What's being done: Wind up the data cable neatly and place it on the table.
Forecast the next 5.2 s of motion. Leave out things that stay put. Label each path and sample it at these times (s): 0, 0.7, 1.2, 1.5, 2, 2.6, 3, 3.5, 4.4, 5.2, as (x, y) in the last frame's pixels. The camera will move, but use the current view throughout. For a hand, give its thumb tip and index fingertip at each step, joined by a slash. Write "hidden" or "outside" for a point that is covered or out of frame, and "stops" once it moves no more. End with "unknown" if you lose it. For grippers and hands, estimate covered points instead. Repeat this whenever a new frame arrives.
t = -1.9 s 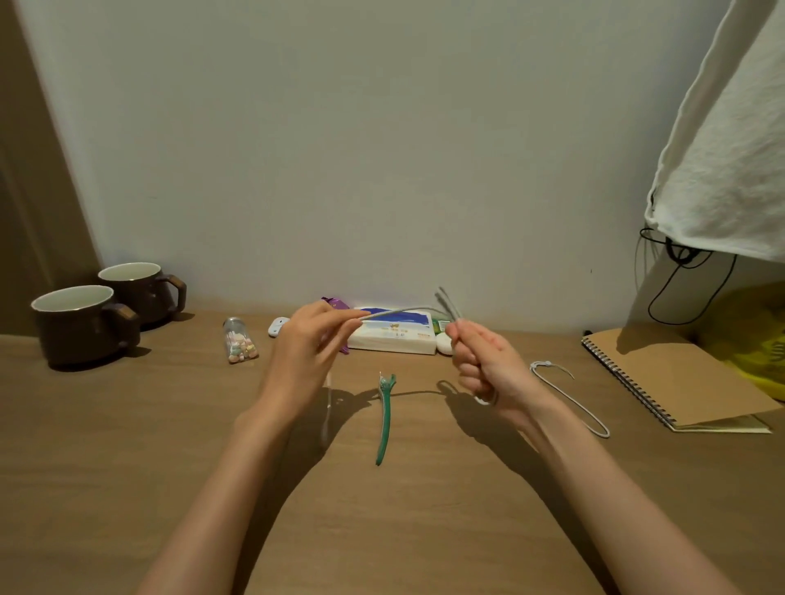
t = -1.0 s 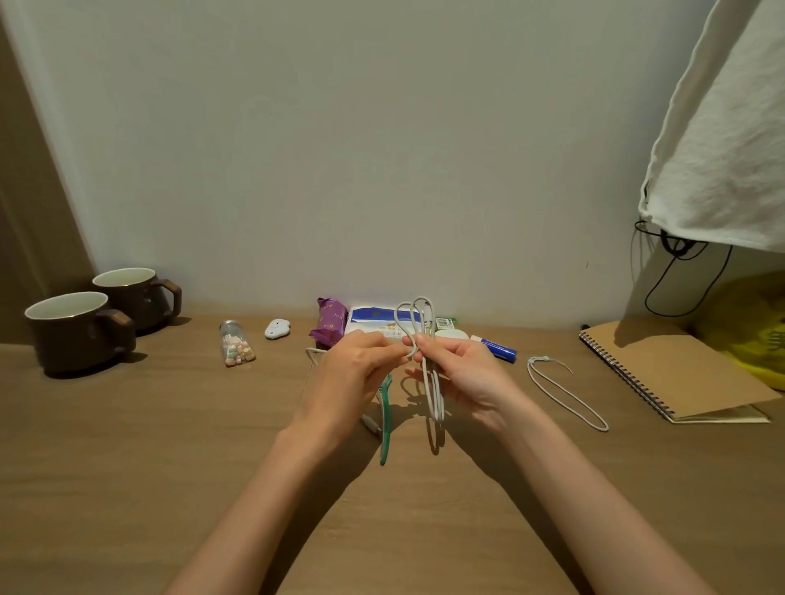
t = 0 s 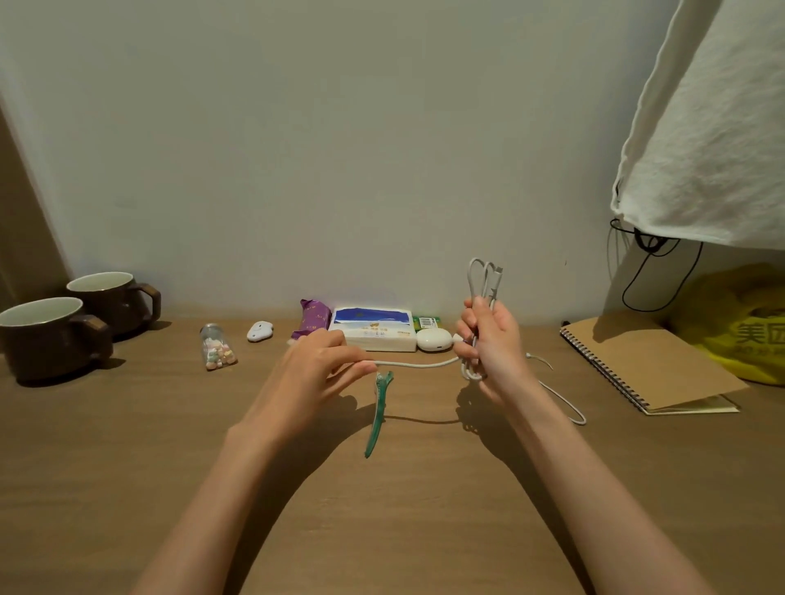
white data cable: (478, 319) (422, 366) (404, 353) (396, 341) (410, 338) (392, 347) (380, 350) (377, 344) (400, 336) (397, 347)
left hand: (375, 361)/(378, 356) (383, 357)/(383, 347) (361, 339)/(363, 331) (356, 334)/(359, 321) (374, 366)/(381, 369) (362, 338)/(370, 345) (362, 346)/(367, 348) (360, 350)/(365, 352) (364, 338)/(374, 326) (373, 339)/(379, 336)
right hand: (477, 296)/(463, 303) (412, 338)/(400, 352) (393, 344)/(385, 357) (387, 347)/(384, 359) (406, 342)/(399, 360) (385, 360)/(376, 367) (382, 366)/(378, 359) (393, 392)/(382, 342) (406, 347)/(393, 335) (397, 366)/(393, 378)

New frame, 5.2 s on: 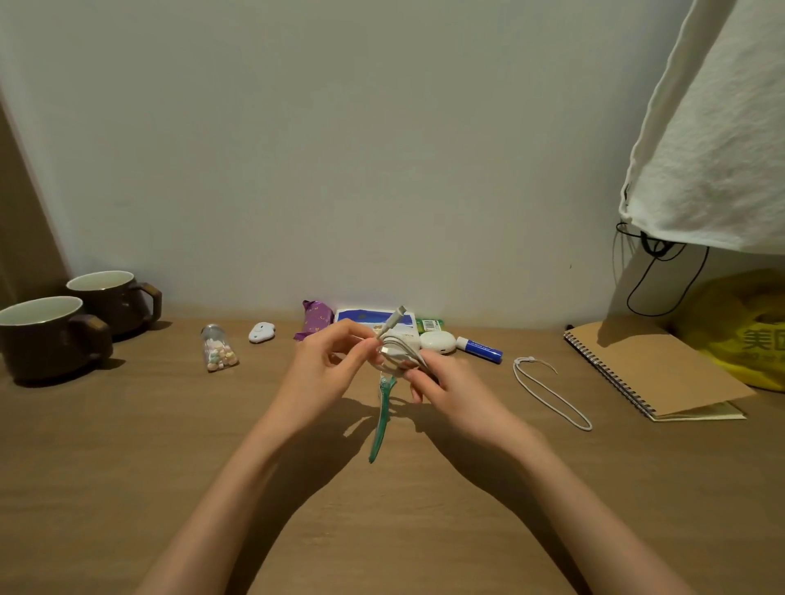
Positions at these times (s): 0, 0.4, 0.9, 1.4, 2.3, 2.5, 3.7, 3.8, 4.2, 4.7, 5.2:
white data cable: (402, 351) (404, 345) (406, 343) (399, 347) (390, 359) (389, 368) (411, 382) (408, 387) (412, 390) (410, 375) (412, 381)
left hand: (379, 342)/(385, 339) (376, 349)/(382, 335) (387, 347)/(387, 331) (381, 346)/(380, 337) (383, 353)/(378, 342) (378, 358)/(374, 345) (408, 397)/(418, 347) (396, 415)/(412, 358) (394, 414)/(404, 383) (403, 395)/(412, 370) (420, 368)/(435, 394)
right hand: (402, 369)/(398, 382) (403, 363)/(406, 365) (402, 365)/(404, 343) (394, 366)/(399, 345) (393, 376)/(391, 361) (388, 384)/(387, 377) (407, 399)/(405, 394) (406, 404)/(402, 399) (405, 405)/(408, 399) (409, 372)/(418, 382) (423, 371)/(427, 372)

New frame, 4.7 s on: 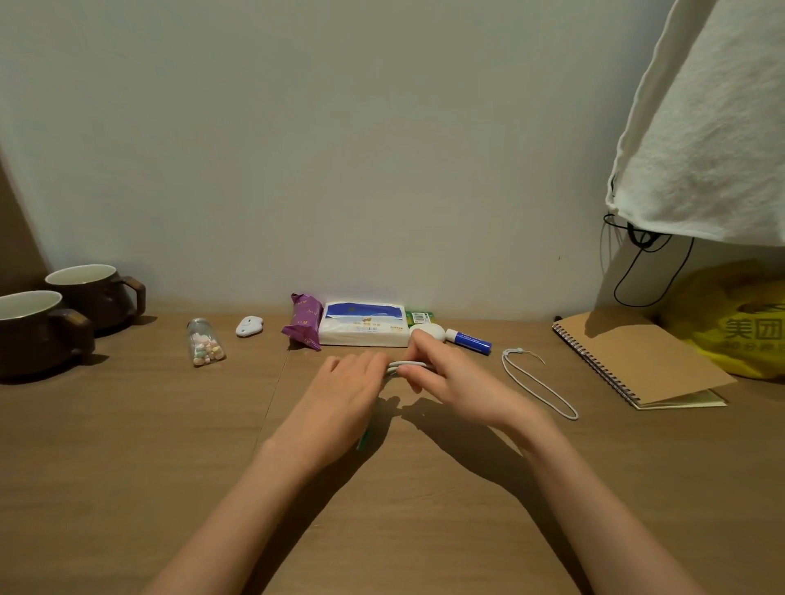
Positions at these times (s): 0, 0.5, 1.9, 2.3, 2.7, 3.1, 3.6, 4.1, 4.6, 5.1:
white data cable: (397, 367) (399, 373) (337, 319) (346, 318) (348, 316) (382, 331) (389, 343) (395, 345) (389, 331) (377, 325)
thin white lanyard cord: (538, 384) (538, 384) (538, 384) (538, 384) (538, 384) (527, 381) (514, 360) (434, 350) (435, 344) (380, 360)
left hand: (390, 387)/(399, 362) (407, 360)/(422, 386) (341, 314)/(359, 311) (352, 319)/(368, 313) (350, 317)/(368, 324) (366, 343)/(384, 348) (379, 351)/(384, 350) (382, 353)/(389, 360) (377, 343)/(392, 349) (373, 328)/(396, 347)
right hand: (396, 364)/(405, 374) (409, 363)/(415, 363) (355, 380)/(355, 367) (364, 368)/(367, 357) (389, 346)/(386, 343) (526, 359)/(530, 359) (506, 316)/(500, 313) (416, 350)/(425, 288) (405, 378)/(425, 293) (389, 381)/(388, 328)

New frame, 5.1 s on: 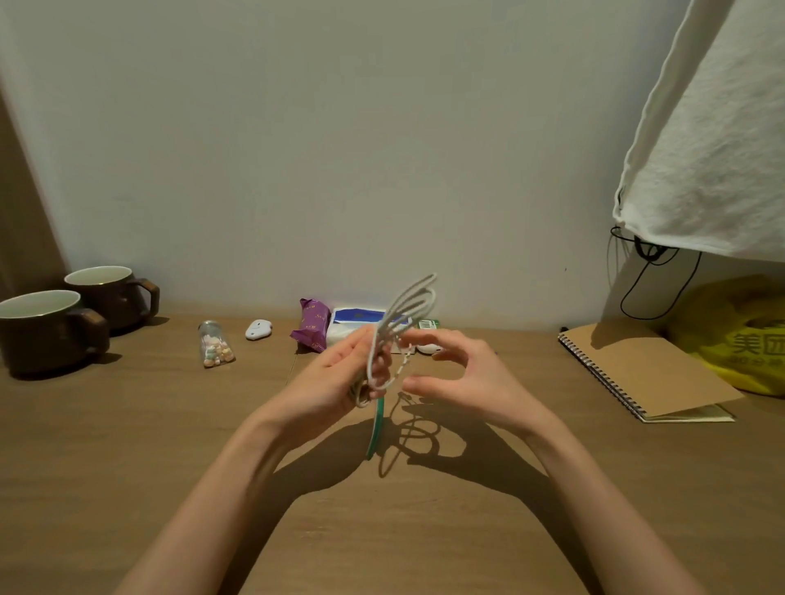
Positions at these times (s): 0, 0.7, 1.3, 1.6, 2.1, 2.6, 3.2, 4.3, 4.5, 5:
white data cable: (386, 331) (339, 315) (313, 320) (372, 342) (325, 319) (296, 317) (330, 330) (343, 331) (359, 362) (409, 332)
thin white lanyard cord: (389, 366) (390, 328) (372, 349) (386, 350) (362, 337) (371, 337) (356, 351) (353, 352) (362, 361) (396, 348)
left hand: (382, 334)/(405, 353) (347, 319)/(359, 330) (337, 336)/(341, 333) (411, 362)/(413, 361) (354, 326)/(355, 344) (302, 318)/(312, 329) (323, 342)/(322, 344) (333, 341)/(334, 345) (359, 364)/(363, 358) (414, 355)/(426, 357)
right hand: (397, 386)/(397, 334) (430, 340)/(441, 346) (423, 349)/(420, 340) (406, 349)/(413, 333) (415, 350)/(426, 339) (452, 339)/(443, 336) (395, 349)/(386, 350) (386, 374)/(379, 367) (383, 377)/(374, 363) (430, 344)/(417, 337)

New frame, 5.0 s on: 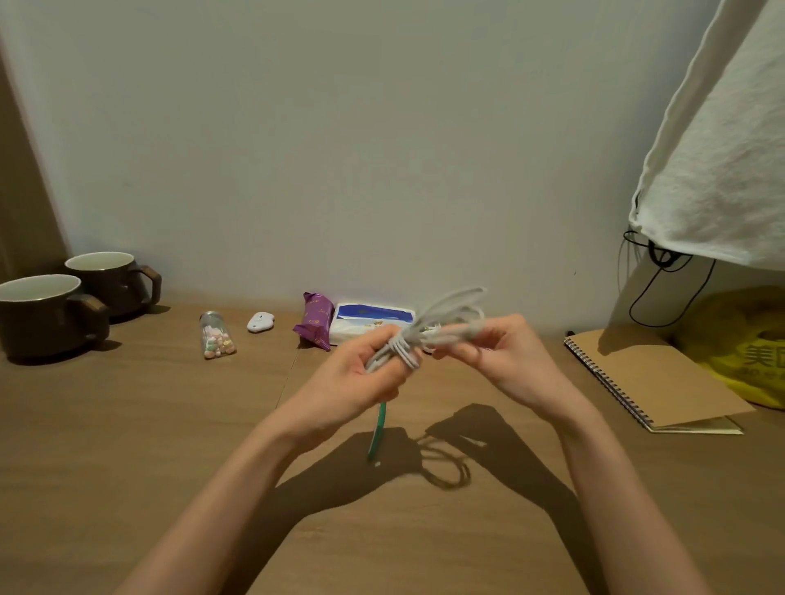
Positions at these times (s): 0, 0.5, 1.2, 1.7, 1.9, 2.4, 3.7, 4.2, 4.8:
white data cable: (417, 331) (394, 330) (396, 323) (395, 334) (400, 340) (397, 341) (386, 328) (390, 344) (400, 365)
thin white lanyard cord: (404, 347) (386, 342) (389, 333) (393, 335) (401, 339) (398, 341) (379, 345) (385, 351) (400, 364)
left hand: (422, 356)/(434, 358) (396, 336)/(401, 327) (391, 335)/(404, 328) (399, 336)/(410, 329) (403, 342)/(416, 336) (398, 343)/(408, 339) (365, 331)/(376, 325) (379, 341)/(372, 342) (393, 365)/(396, 358)
right hand: (438, 345)/(425, 336) (406, 355)/(393, 338) (401, 345)/(400, 327) (405, 344)/(404, 322) (410, 344)/(406, 327) (400, 347)/(390, 339) (390, 363)/(385, 366) (396, 364)/(396, 356) (403, 369)/(399, 349)

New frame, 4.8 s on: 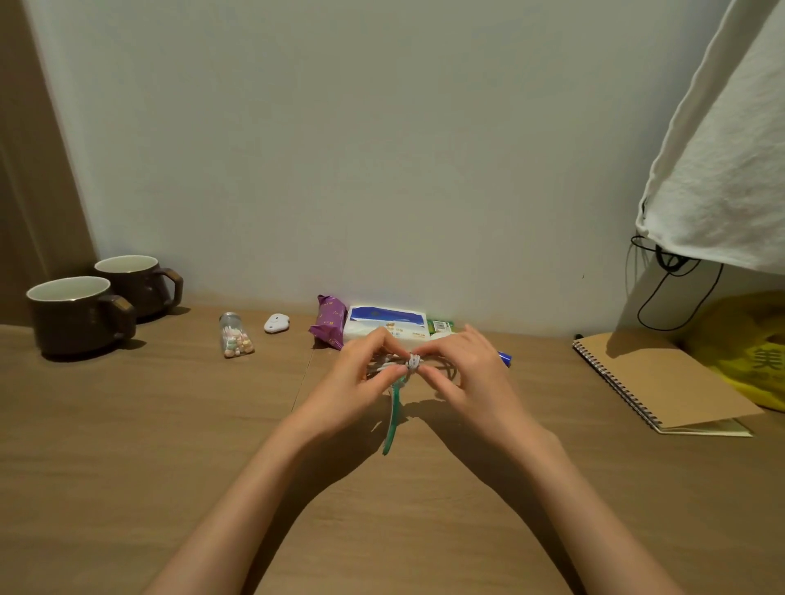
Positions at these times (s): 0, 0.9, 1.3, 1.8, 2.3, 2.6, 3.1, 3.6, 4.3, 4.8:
white data cable: (413, 364) (373, 340) (385, 353) (392, 351) (393, 351) (390, 351) stops
thin white lanyard cord: (413, 363) (382, 342) (388, 355) stops
long green hair clip: (394, 413) (394, 413) (394, 413) (394, 413) (394, 413) (394, 413) (380, 368) (383, 363) (395, 369) (395, 369)
small glass bottle of pastel beads: (235, 335) (235, 335) (235, 335) (235, 335) (235, 335) (235, 335) (235, 335) (235, 335) (234, 327) (310, 299)
blue tube with white cap: (503, 358) (503, 358) (503, 358) (503, 358) (503, 358) (503, 358) (503, 358) (503, 358) (483, 349) (480, 331)
left hand: (407, 364)/(410, 357) (331, 340)/(332, 320) (369, 360)/(380, 332) (376, 356)/(382, 337) (368, 352)/(382, 330) (354, 354)/(365, 328) (357, 362)/(365, 347) (287, 335)/(280, 321) (246, 330)/(213, 312) (314, 303)/(289, 278)
right hand: (416, 368)/(412, 349) (387, 337)/(384, 333) (398, 360)/(386, 346) (404, 358)/(403, 347) (411, 359)/(407, 334) (401, 401)/(378, 383) (392, 371)/(387, 356) (390, 366)/(389, 347) (489, 348)/(490, 330) (481, 334)/(480, 320)

